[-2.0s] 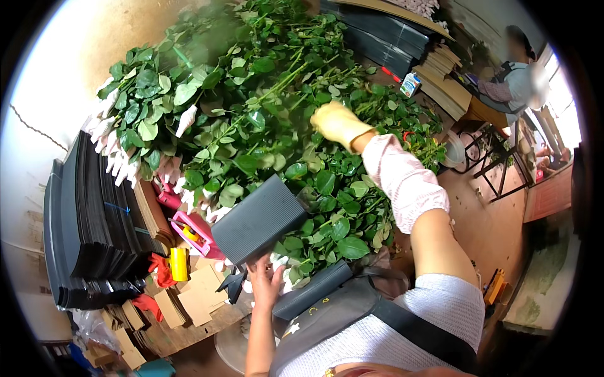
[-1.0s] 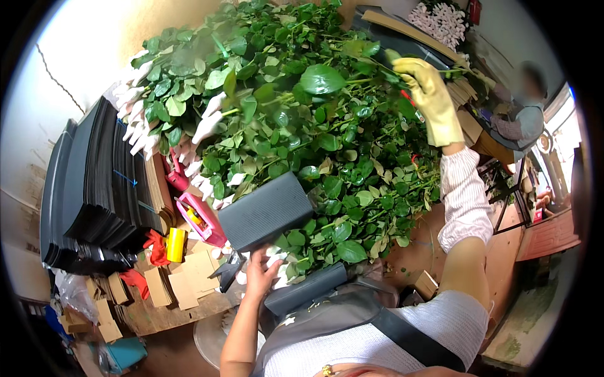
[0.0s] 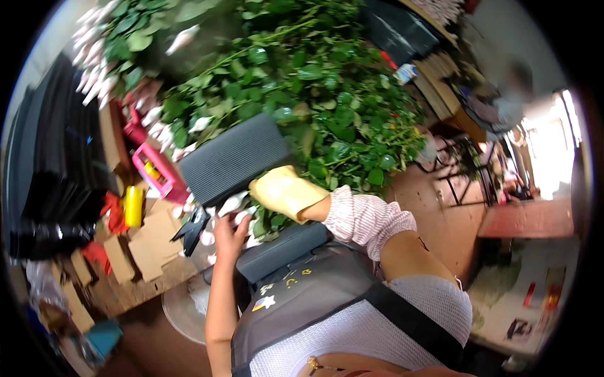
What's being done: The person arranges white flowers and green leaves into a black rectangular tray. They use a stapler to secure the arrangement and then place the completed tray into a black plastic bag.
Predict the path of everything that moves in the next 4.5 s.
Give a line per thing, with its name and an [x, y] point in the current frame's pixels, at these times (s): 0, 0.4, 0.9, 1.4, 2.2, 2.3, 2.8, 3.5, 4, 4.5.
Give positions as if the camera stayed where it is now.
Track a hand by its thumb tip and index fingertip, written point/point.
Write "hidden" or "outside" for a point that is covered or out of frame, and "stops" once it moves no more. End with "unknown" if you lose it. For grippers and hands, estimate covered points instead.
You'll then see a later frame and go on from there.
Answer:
pale rose with leafy stem: [311, 174] [304, 173] [287, 172] [292, 167] [289, 180] stops
white mesh bud sleeve: [232, 204] [234, 205] [224, 215] [219, 215] hidden hidden hidden hidden hidden hidden
white mesh bud sleeve: hidden hidden [246, 216] [246, 216] [212, 259] [222, 250] [225, 264] [238, 276] [185, 317] hidden
white mesh bud sleeve: hidden hidden [251, 228] [251, 228] [251, 228] [251, 227] [224, 232] [229, 252] [171, 303] hidden
white mesh bud sleeve: hidden hidden [256, 240] [256, 240] [256, 240] [256, 240] [256, 240] [251, 241] [186, 324] hidden
left hand: [249, 218]/[239, 210] [232, 210]/[232, 215] [229, 214]/[230, 221] [216, 211]/[226, 219] [212, 237]/[213, 246] [236, 235]/[231, 243] [213, 237]/[215, 244] [248, 247]/[245, 249] [228, 258]/[209, 249] [267, 246]/[227, 212]
right hand: [265, 199]/[264, 190] [270, 200]/[271, 196] [264, 193]/[266, 188] [264, 192]/[272, 187] [267, 214]/[267, 192] [273, 219]/[267, 195] [266, 207]/[264, 194] [277, 238]/[279, 229] [285, 236]/[283, 232] [297, 237]/[270, 221]

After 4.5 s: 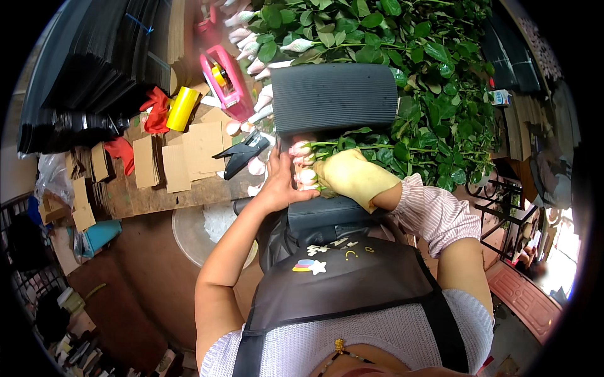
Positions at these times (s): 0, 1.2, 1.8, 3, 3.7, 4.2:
black corrugated wrapping sheet: [334, 102] [334, 102] [334, 102] [352, 162] [337, 154] [342, 144]
pale rose with leafy stem: [379, 146] [381, 145] [390, 153] hidden hidden hidden
left hand: [315, 197]/[286, 146] [315, 166]/[300, 148] [306, 148]/[295, 139] [300, 153]/[292, 138] [332, 184]/[336, 144] [334, 176]/[341, 139]
right hand: [350, 200]/[328, 172] [327, 150]/[325, 146] [314, 146]/[320, 140] [461, 129]/[453, 112] [340, 178]/[335, 149] [326, 217]/[317, 199]

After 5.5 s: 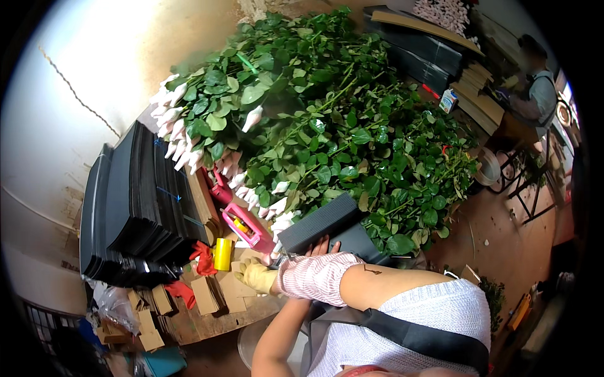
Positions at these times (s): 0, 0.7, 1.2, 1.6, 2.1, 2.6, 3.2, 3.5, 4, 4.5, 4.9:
black corrugated wrapping sheet: [342, 236] hidden hidden hidden [332, 241] [354, 240] [358, 235] [345, 230] stops
small brown cardboard piece: [250, 269] [250, 269] [258, 280] [303, 283] [331, 263] [328, 263] [325, 265] [327, 266] [327, 263] stops
pale rose with leafy stem: hidden hidden hidden hidden hidden hidden [279, 91] [274, 79] [298, 84] stops
pale rose with leafy stem: hidden hidden hidden hidden hidden hidden hidden hidden hidden [316, 161] [396, 238]
right hand: [259, 287]/[238, 268] [261, 286]/[241, 260] [257, 270]/[246, 260] [319, 280]/[320, 273] [343, 268]/[355, 269] [343, 159]/[331, 149] [282, 87]/[279, 90] [297, 115]/[299, 111] [326, 160]/[323, 153] [342, 169]/[332, 166] [405, 240]/[400, 238]

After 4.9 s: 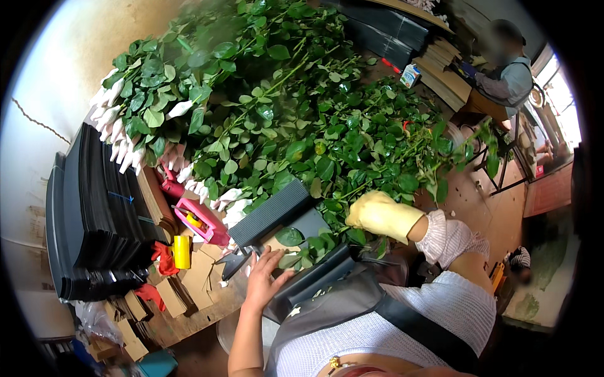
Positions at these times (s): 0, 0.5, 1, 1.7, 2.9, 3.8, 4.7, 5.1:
pale rose with leafy stem: hidden [296, 139] [279, 94] hidden hidden hidden hidden hidden
pale rose with leafy stem: hidden hidden hidden [302, 116] [308, 125] [335, 204] [343, 217] [343, 217]
left hand: [292, 275]/[281, 250] [291, 279]/[289, 264] [292, 279]/[288, 268] [293, 278]/[288, 269] [293, 276]/[285, 269] [294, 276]/[274, 247] [297, 278]/[285, 258] [297, 278]/[288, 255]
right hand: [365, 223]/[359, 222] [317, 156]/[302, 135] [301, 91]/[301, 92] [317, 117]/[305, 114] [316, 137]/[316, 128] [361, 183]/[351, 186] [315, 160]/[307, 157] [292, 126]/[289, 121]

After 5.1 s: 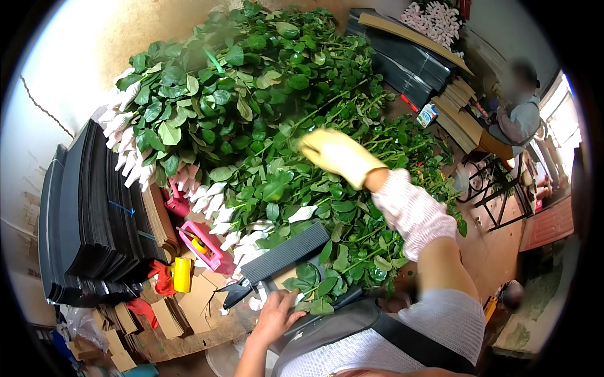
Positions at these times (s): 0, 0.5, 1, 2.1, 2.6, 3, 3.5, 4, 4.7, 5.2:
pale rose with leafy stem: hidden [295, 153] [303, 167] hidden hidden hidden hidden hidden hidden hidden
pale rose with leafy stem: hidden hidden hidden [334, 136] [360, 252] [355, 251] stops
pale rose with leafy stem: hidden hidden hidden hidden hidden hidden [337, 155] [386, 171] [304, 191] [344, 192]
left hand: [304, 314]/[296, 291] [295, 302]/[295, 290] [295, 300]/[296, 295] [295, 300]/[291, 295] [295, 300]/[285, 278] [293, 298]/[288, 283] [288, 285]/[283, 280] [289, 285]/[284, 282] [294, 284]/[289, 282] [295, 283]/[290, 280]
right hand: [313, 161]/[310, 156] [339, 120]/[328, 116] [357, 126]/[362, 119] [372, 134]/[351, 132] [371, 245]/[363, 244] [351, 169]/[341, 162] [346, 129]/[341, 120] [379, 119]/[363, 109] [377, 134]/[359, 128] [397, 131]/[394, 116]

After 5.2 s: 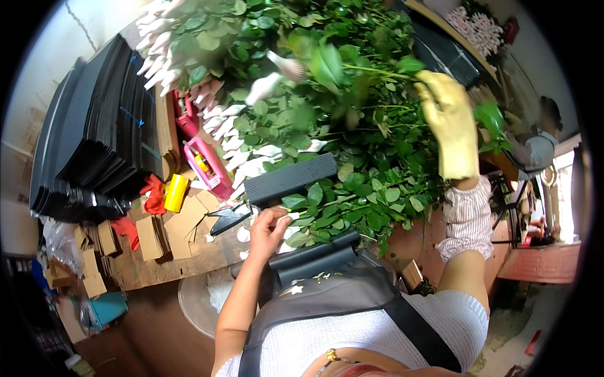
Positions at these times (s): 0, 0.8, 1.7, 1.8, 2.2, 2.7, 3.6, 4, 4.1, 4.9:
pale rose with leafy stem: [387, 74] [427, 74] [364, 185] [364, 183] [364, 183] [364, 183] hidden hidden hidden hidden
pale rose with leafy stem: hidden hidden hidden hidden hidden [318, 82] [349, 168] [357, 181] [356, 184] [355, 178]
left hand: [289, 220]/[284, 216] [288, 220]/[283, 215] [285, 225]/[272, 205] [283, 225]/[271, 205] [284, 225]/[275, 205] [283, 227]/[273, 207] [281, 222]/[269, 205] [285, 221]/[276, 208] [283, 220]/[274, 208] [267, 214]/[265, 223]
right hand: [423, 85]/[423, 72] [456, 96]/[456, 85] [377, 182]/[377, 176] [370, 146]/[371, 141] [371, 86]/[369, 84] [324, 75]/[322, 71] [389, 153]/[380, 148] [329, 202]/[321, 189] [306, 209]/[306, 199] [300, 204]/[308, 195]

